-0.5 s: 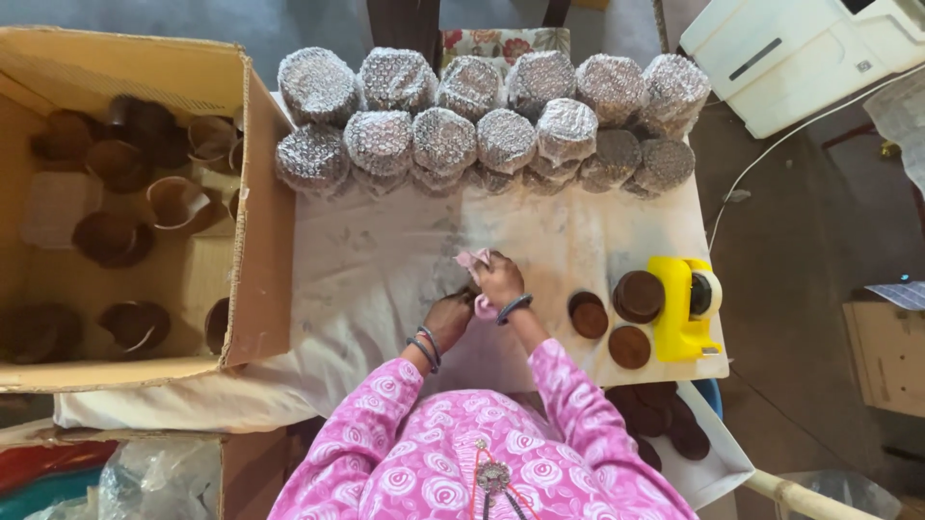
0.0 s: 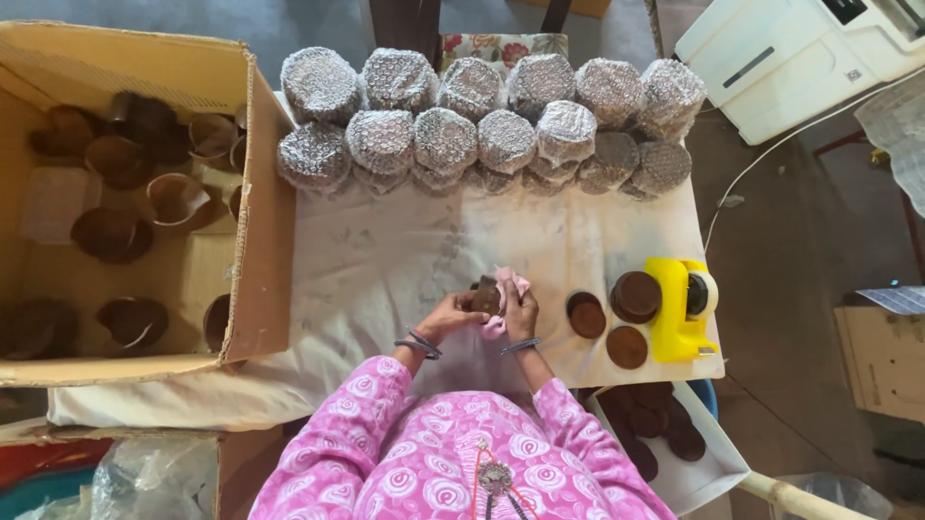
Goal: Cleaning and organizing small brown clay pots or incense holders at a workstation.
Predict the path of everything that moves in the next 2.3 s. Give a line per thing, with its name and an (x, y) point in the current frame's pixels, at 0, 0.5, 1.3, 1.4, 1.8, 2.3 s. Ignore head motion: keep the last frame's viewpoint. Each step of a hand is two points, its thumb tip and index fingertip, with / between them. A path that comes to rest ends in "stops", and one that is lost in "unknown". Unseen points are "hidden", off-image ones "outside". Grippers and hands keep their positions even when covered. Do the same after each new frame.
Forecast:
pink cloth: (504, 295) (492, 271) (494, 281) (480, 289) (498, 296) (496, 283)
left hand: (487, 316)/(493, 301) (481, 302)/(479, 303) (477, 311)/(477, 309) (474, 314)/(474, 313) (492, 320)/(492, 305) (485, 308)/(497, 303)
right hand: (507, 280)/(504, 279) (472, 290)/(471, 265) (475, 298)/(476, 277) (478, 281)/(482, 263) (502, 271)/(505, 268) (498, 277)/(494, 256)

